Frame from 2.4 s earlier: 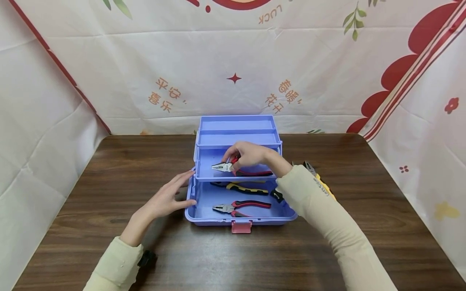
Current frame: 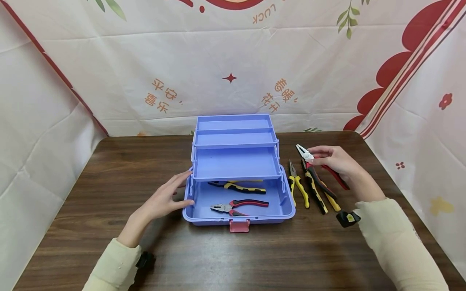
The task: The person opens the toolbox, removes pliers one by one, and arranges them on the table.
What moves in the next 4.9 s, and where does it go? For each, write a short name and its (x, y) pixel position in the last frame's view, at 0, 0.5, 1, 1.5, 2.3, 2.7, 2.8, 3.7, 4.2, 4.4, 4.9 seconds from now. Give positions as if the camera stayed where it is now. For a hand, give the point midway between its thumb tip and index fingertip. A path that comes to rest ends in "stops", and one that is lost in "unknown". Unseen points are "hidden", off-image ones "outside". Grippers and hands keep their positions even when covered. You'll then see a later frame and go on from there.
red and black pliers: (317, 167) (333, 173) (337, 177) (336, 178) stops
right hand: (315, 156) (330, 163) (337, 167) (337, 170) (335, 163) (293, 144) (277, 146) (226, 205) (234, 209) (237, 212) (240, 211)

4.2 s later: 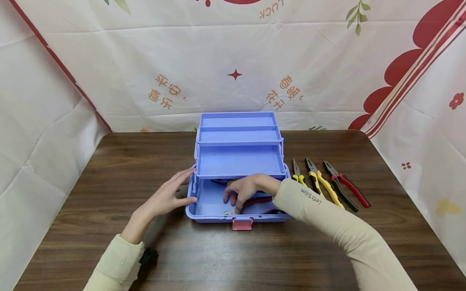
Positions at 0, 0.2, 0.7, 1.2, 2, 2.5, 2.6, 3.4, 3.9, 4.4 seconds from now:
red and black pliers: (249, 207) (250, 208) (246, 211) (246, 211) (247, 210) (245, 201) (246, 196) (286, 173) (325, 170) (354, 174)
right hand: (237, 207) (240, 210) (243, 209) (244, 209) (240, 211) (238, 200) (239, 194) (280, 165) (320, 160) (351, 161)

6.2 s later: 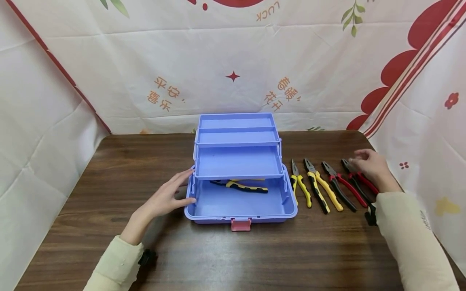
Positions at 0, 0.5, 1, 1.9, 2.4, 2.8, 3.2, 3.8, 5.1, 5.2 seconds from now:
yellow and black pliers: (237, 185) (237, 185) (237, 185) (237, 185) (225, 183) (227, 182) (232, 192) (234, 197) (238, 207) (237, 207)
right hand: (357, 155) (307, 124) (242, 158) (220, 202) (224, 195) (228, 194) (231, 194) (234, 198) (236, 211) (236, 211)

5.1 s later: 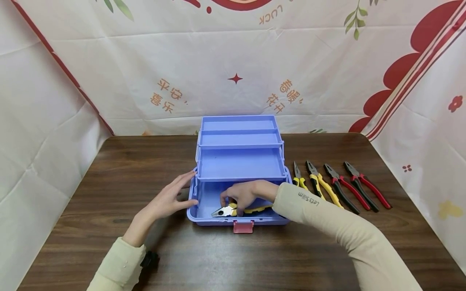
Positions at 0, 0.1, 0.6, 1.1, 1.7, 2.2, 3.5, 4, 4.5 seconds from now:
yellow and black pliers: (240, 209) (240, 209) (238, 205) (254, 190) (291, 178) (328, 178) (388, 181) hidden hidden
right hand: (238, 213) (238, 212) (234, 209) (249, 193) (285, 178) (323, 173) (384, 171) unknown

